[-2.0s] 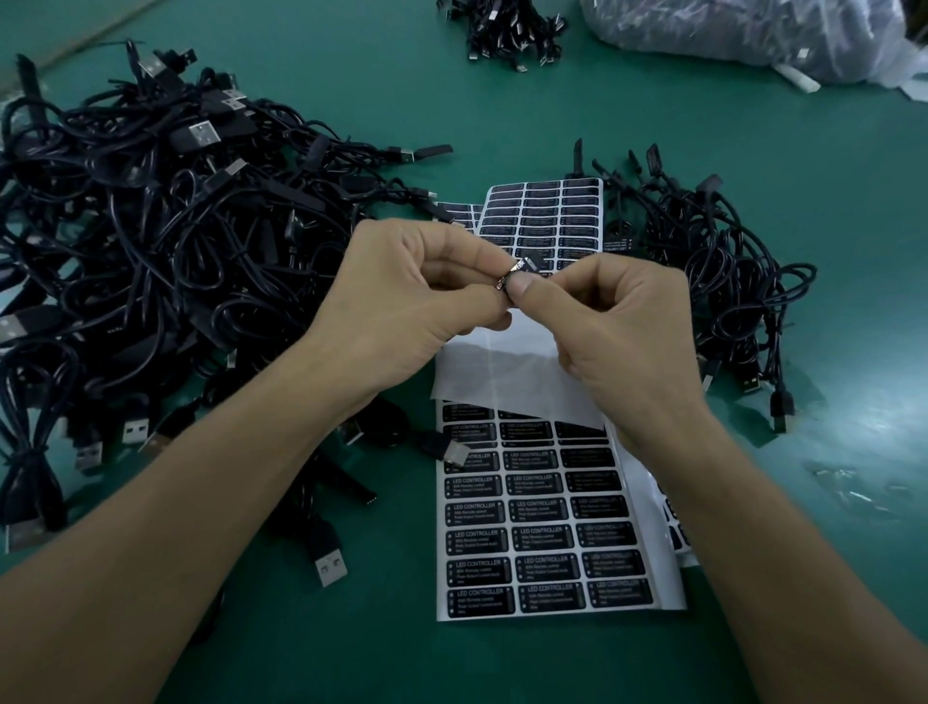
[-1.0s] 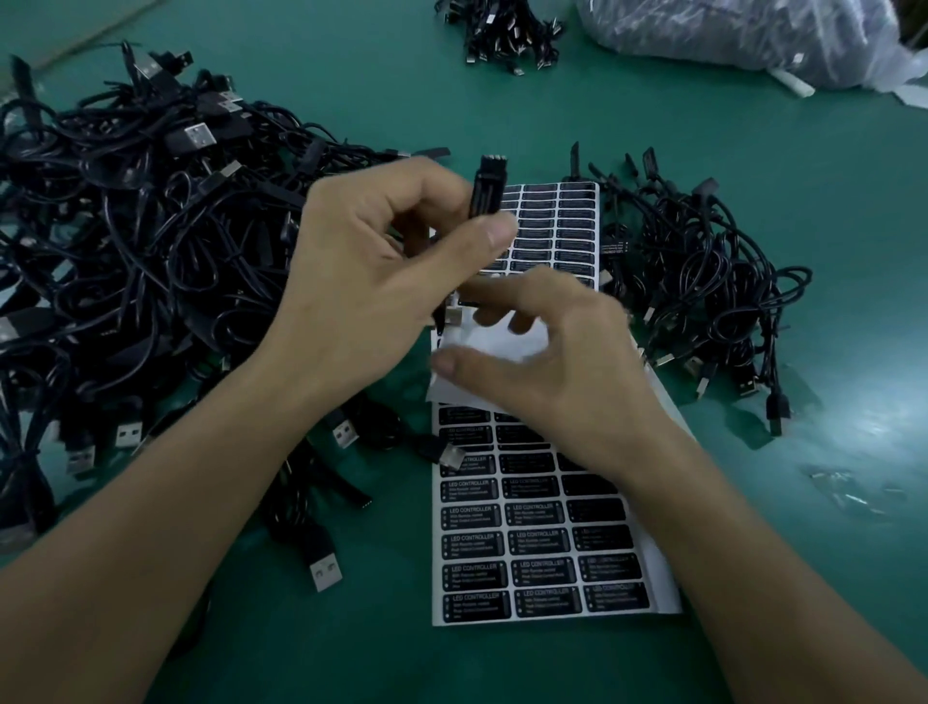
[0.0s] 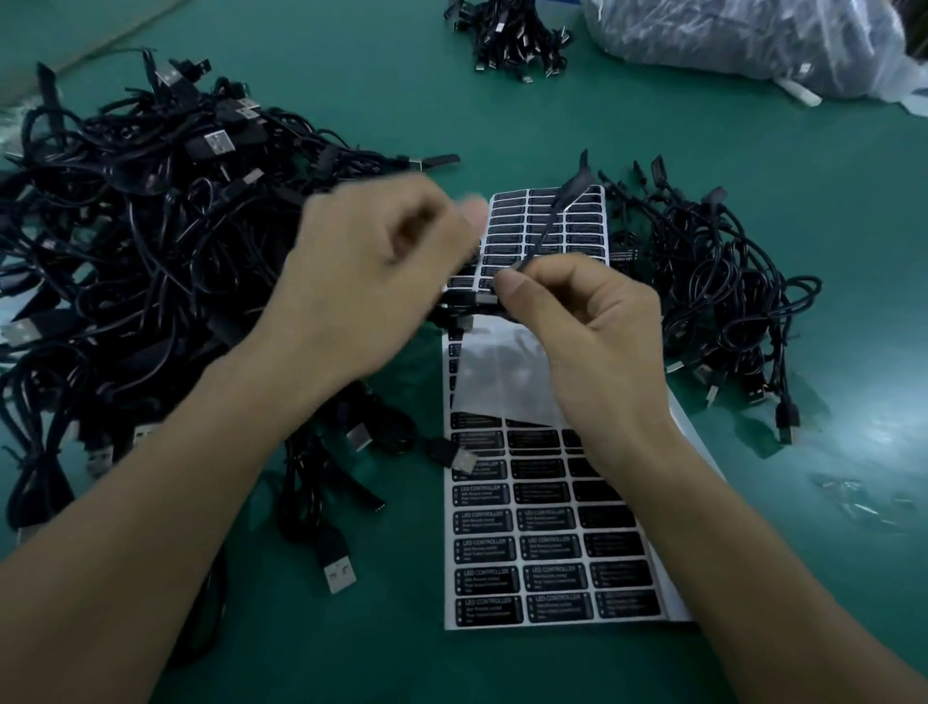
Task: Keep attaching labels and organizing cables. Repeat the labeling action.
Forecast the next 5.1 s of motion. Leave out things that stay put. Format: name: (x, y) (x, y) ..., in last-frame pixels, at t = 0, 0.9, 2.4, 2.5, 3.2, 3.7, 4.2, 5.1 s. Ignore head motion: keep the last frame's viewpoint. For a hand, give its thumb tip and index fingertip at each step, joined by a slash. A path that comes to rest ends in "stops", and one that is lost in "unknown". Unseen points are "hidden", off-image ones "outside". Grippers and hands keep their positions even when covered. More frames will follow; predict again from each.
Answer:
black USB controller cable: (526, 261) (771, 209) hidden hidden hidden hidden hidden hidden
black USB controller cable: hidden (415, 313) (540, 280) (539, 283) (417, 233) (453, 255) (456, 275) (529, 276)
left hand: (478, 181)/(467, 240) (446, 300)/(416, 297) (473, 259)/(450, 283) (477, 241)/(445, 281) (407, 184)/(442, 195) (446, 197)/(503, 192) (506, 217)/(455, 272) (529, 272)/(508, 280)
right hand: (497, 275)/(496, 300) (824, 202)/(777, 206) (661, 231)/(671, 214) (652, 242)/(659, 221) (494, 315)/(497, 306) (486, 312)/(483, 292) (548, 286)/(537, 272) (556, 319)/(594, 252)

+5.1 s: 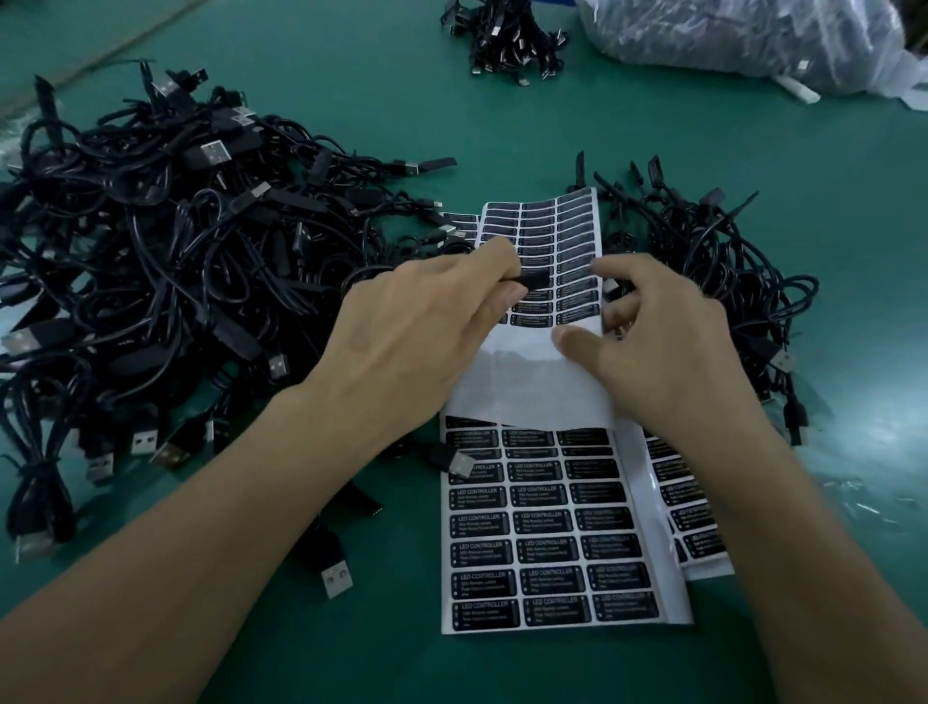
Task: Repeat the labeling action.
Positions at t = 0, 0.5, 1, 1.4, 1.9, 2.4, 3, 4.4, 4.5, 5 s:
black USB controller cable: (522, 279) (523, 242) (522, 245) (524, 248) (479, 274) (478, 272) (498, 248) (533, 283) stops
small black label sticker: (577, 312) (549, 293) (552, 290) (548, 290) (528, 291) (529, 293) (567, 268) (545, 269) stops
left hand: (522, 274)/(502, 283) (508, 285)/(538, 287) (560, 296)/(550, 289) (549, 293)/(555, 288) (513, 272)/(522, 289) (512, 274)/(531, 287) (504, 280)/(541, 265) (532, 311)/(545, 279) stops
right hand: (552, 320)/(589, 253) (526, 313)/(555, 304) (571, 290)/(552, 313) (561, 278)/(536, 299) (593, 300)/(592, 329) (500, 302)/(535, 308) (564, 274)/(561, 302) (542, 276)/(539, 292) stops

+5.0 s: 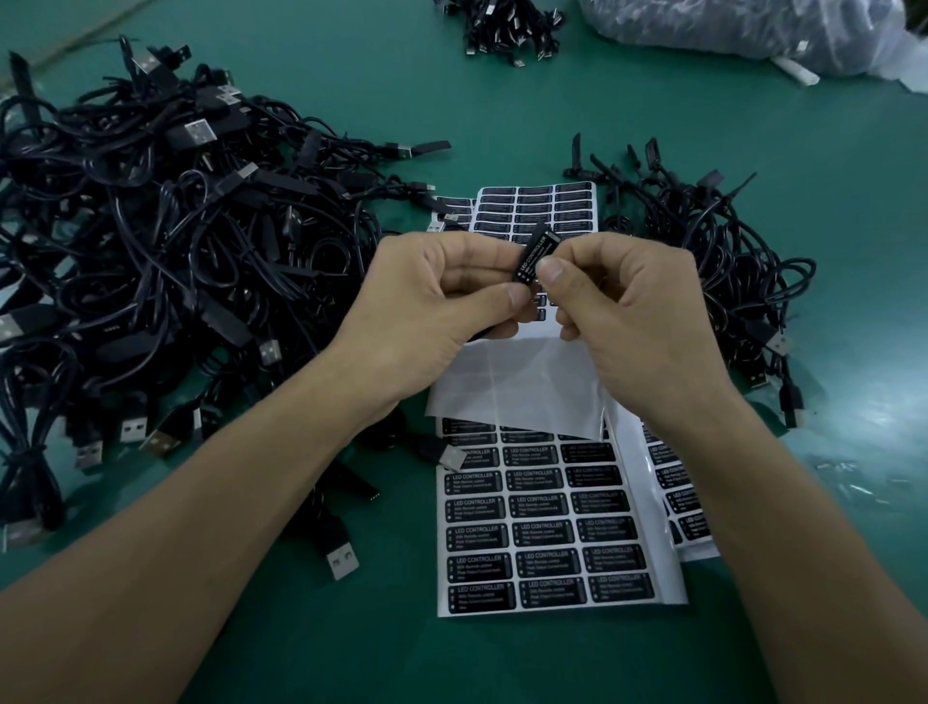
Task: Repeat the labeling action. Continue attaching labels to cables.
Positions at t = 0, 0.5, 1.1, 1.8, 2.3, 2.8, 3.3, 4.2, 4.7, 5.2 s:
black USB controller cable: (528, 269) (526, 269) (526, 263) (533, 264) (526, 281) (481, 279) (470, 283) (753, 249) stops
black USB controller cable: hidden hidden hidden hidden hidden hidden hidden hidden (441, 272) (519, 270)
small black label sticker: (538, 254) (535, 254) (533, 251) (539, 253) (529, 277) (472, 193) (395, 178) (755, 172) stops
left hand: (527, 297)/(536, 266) (526, 299)/(531, 269) (516, 282)/(528, 275) (515, 289)/(536, 284) (535, 296)/(529, 306) (492, 214)/(471, 254) (393, 139)/(396, 194) (414, 266)/(426, 309) (437, 263)/(425, 276) (499, 250)/(494, 258)
right hand: (536, 258)/(533, 280) (529, 258)/(530, 275) (525, 258)/(524, 280) (522, 254)/(553, 286) (536, 243)/(534, 270) (462, 320)/(471, 285) (479, 283)/(487, 306) (763, 185)/(781, 163) (626, 265)/(632, 300) (546, 271)/(544, 204)

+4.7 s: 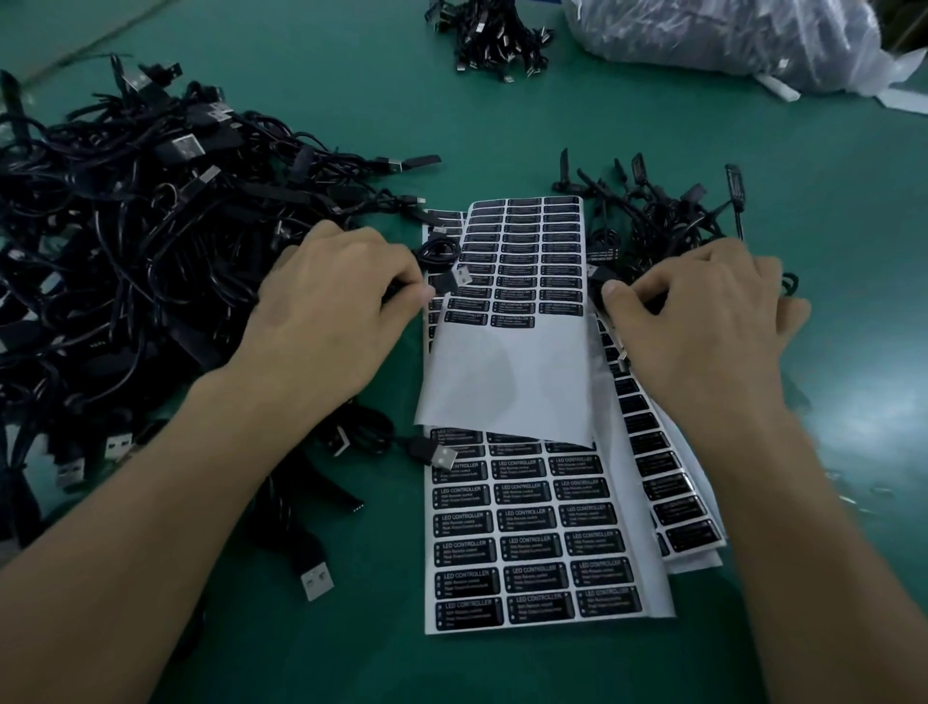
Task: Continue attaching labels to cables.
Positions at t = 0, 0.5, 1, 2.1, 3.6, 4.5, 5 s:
black USB controller cable: (432, 284) (508, 284) (485, 301) (509, 299) (574, 284) (361, 238) (433, 240)
half-used label sheet: (515, 315) (515, 315) (515, 315) (515, 315) (515, 315) (499, 292) (510, 294)
left hand: (428, 276)/(416, 289) (488, 265)/(483, 272) (496, 310)/(469, 319) (409, 213)/(441, 254) (398, 174)/(390, 224) (307, 125)/(399, 146) (435, 236)/(433, 230)
right hand: (614, 278)/(621, 311) (535, 284)/(532, 219) (517, 272)/(503, 231) (550, 290)/(540, 256) (607, 271)/(614, 233) (515, 307)/(577, 260) (554, 323)/(551, 261)

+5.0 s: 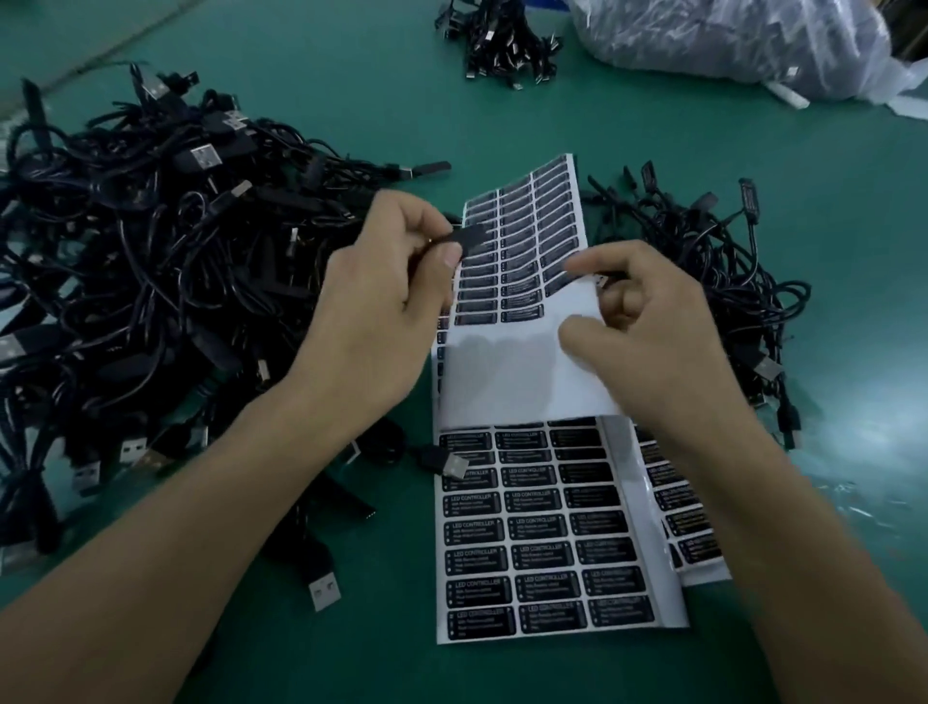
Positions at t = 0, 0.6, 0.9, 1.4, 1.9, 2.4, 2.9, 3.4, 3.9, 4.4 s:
black USB controller cable: (442, 247) (479, 287) (482, 339) (469, 338) (464, 333) (465, 334) (442, 308) (433, 303) stops
half-used label sheet: (519, 302) (525, 329) (520, 325) (507, 323) stops
small black label sticker: (522, 314) (522, 314) (499, 339) (481, 341) (480, 337) (480, 339) (475, 315) (474, 322) (478, 320) (492, 313)
left hand: (445, 244)/(443, 237) (481, 310)/(510, 300) (522, 353)/(515, 327) (510, 346)/(502, 345) (502, 329)/(498, 345) (524, 342)/(501, 349) (478, 308)/(487, 326) (472, 302)/(483, 325) (473, 308)/(484, 323) (475, 296)/(487, 323)
right hand: (563, 330)/(560, 269) (544, 337)/(556, 283) (529, 338)/(554, 304) (511, 331)/(548, 310) (520, 331)/(554, 311) (513, 329)/(549, 306) (536, 331)/(563, 300) (476, 334)/(520, 321) (466, 339)/(494, 330) (503, 319)/(505, 329)

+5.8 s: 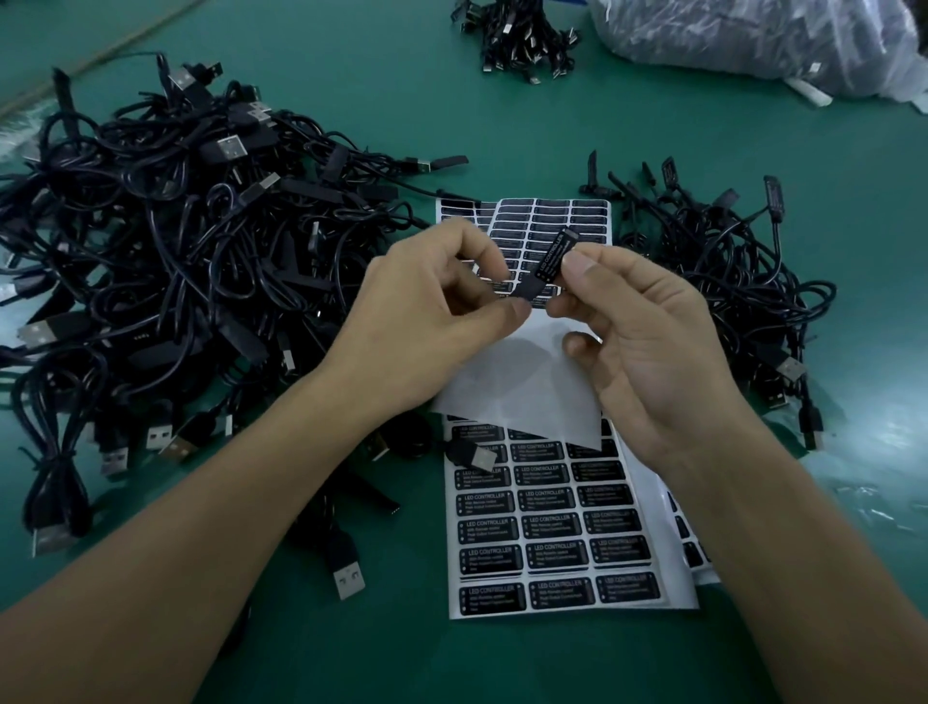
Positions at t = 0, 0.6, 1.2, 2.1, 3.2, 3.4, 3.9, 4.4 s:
black USB controller cable: (522, 292) (530, 282) (534, 272) (533, 288) (525, 268) (528, 283) (523, 289) (523, 291)
small black label sticker: (555, 254) (549, 255) (542, 259) (543, 272) (546, 266) (546, 265) (540, 268) (538, 270)
left hand: (533, 303)/(507, 286) (535, 305)/(536, 280) (531, 290)/(536, 299) (533, 304)/(528, 319) (513, 272)/(524, 280) (528, 297)/(531, 302) (527, 311)/(515, 305) (534, 320)/(523, 304)
right hand: (561, 263)/(561, 263) (563, 270)/(551, 270) (548, 274)/(545, 271) (548, 277)/(548, 281) (545, 281)/(543, 285) (547, 277)/(548, 289) (547, 278)/(540, 285) (545, 277)/(535, 286)

